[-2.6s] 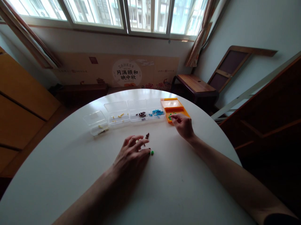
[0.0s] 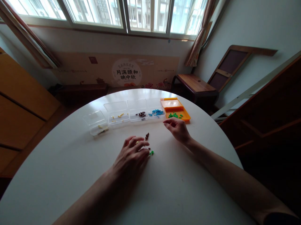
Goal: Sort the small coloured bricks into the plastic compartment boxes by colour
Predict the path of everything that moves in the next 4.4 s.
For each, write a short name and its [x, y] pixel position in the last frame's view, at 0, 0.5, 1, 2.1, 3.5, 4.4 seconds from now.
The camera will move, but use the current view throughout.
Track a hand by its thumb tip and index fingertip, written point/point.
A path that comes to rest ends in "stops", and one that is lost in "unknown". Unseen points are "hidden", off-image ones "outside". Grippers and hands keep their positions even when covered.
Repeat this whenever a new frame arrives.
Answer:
round green brick: [152, 153] [152, 153] [152, 153] [152, 153] [150, 147] [180, 118]
left hand: [147, 152]/[150, 154] [146, 147]/[150, 147] [147, 146]/[149, 146] [149, 153]/[154, 150] [148, 147]/[147, 149] [126, 139]/[133, 139]
right hand: [165, 124]/[163, 124] [151, 146]/[152, 151] [151, 149]/[149, 148] [174, 118]/[172, 116] [152, 148]/[150, 149] [176, 117]/[174, 117]

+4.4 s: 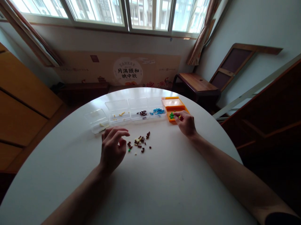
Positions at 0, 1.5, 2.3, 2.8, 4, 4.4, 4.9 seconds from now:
small brown brick: hidden [140, 145] [142, 125] [139, 115] hidden hidden hidden
left hand: [121, 138]/[128, 138] [138, 146]/[138, 147] [106, 144]/[113, 143] [107, 147]/[113, 146] [120, 145]/[122, 147] [120, 141]/[121, 141] [121, 142]/[120, 138]
right hand: [175, 116]/[173, 115] [144, 149]/[142, 148] [145, 127]/[144, 126] [140, 116]/[139, 115] [130, 138]/[127, 139] [124, 143]/[124, 142] [127, 141]/[125, 141]

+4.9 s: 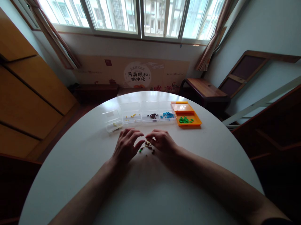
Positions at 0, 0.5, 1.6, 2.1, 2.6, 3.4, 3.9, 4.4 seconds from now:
left hand: [143, 140]/[143, 136] [137, 138]/[138, 135] [138, 151]/[140, 151] [140, 149]/[140, 150] [144, 143]/[147, 143] [147, 143]/[145, 145] [144, 142]/[147, 143] [146, 145]/[148, 147]
right hand: [148, 139]/[145, 140] [150, 121]/[148, 121] [155, 131]/[153, 131] [152, 137]/[149, 137] [151, 143]/[145, 144] [173, 120]/[170, 121] [192, 112]/[188, 110] [173, 121]/[170, 121]

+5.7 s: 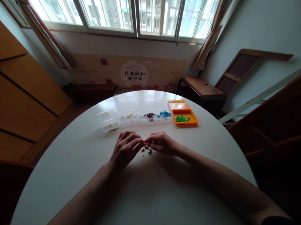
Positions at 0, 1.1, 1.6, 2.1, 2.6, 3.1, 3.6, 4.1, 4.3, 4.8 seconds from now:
small cream brick: hidden hidden hidden hidden [143, 141] [144, 141] [106, 122] hidden hidden hidden
left hand: [143, 143]/[142, 144] [105, 124]/[103, 123] [110, 124]/[110, 123] [127, 131]/[128, 130] [135, 136]/[136, 136] [142, 142]/[143, 143] [106, 124]/[103, 123] [133, 135]/[137, 131] [140, 142]/[146, 138] [140, 143]/[144, 143]
right hand: [148, 145]/[143, 145] [149, 145]/[145, 144] [149, 145]/[144, 144] [148, 146]/[144, 148] [146, 142]/[144, 143] [146, 142]/[145, 142] [150, 138]/[148, 138] [153, 132]/[151, 132] stops

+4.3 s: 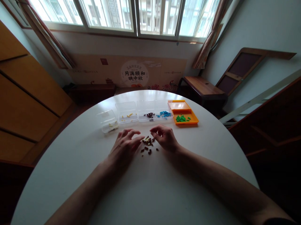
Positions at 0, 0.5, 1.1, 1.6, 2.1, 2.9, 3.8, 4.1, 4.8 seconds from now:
left hand: [140, 142]/[146, 138] [140, 144]/[144, 143] [134, 141]/[137, 143] [141, 143]/[142, 143] [143, 143]/[143, 142] [110, 124]/[111, 122] [138, 140]/[141, 140] [142, 143]/[143, 141] [116, 126]/[115, 126]
right hand: [152, 133]/[150, 133] [151, 134]/[149, 134] [147, 146]/[144, 147] [147, 140]/[145, 141] [145, 141]/[144, 143] [151, 134]/[149, 135] [148, 142]/[146, 143] [146, 140]/[146, 142] [150, 138]/[147, 137]

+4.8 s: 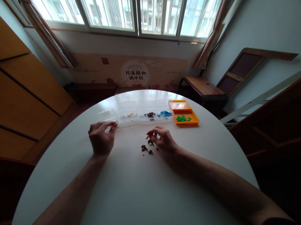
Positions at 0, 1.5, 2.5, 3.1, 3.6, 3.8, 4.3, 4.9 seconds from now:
left hand: [116, 124]/[115, 124] [140, 146]/[141, 149] [143, 142]/[142, 144] [140, 147]/[139, 147] [140, 145]/[145, 141] [142, 145]/[147, 138] [141, 144]/[145, 143] [141, 142]/[143, 143]
right hand: [150, 137]/[147, 136] [148, 147]/[146, 145] [146, 141]/[146, 143] [153, 117]/[152, 118] [155, 124]/[152, 123] [155, 128]/[153, 127] [155, 131]/[153, 131] [152, 137]/[149, 138]

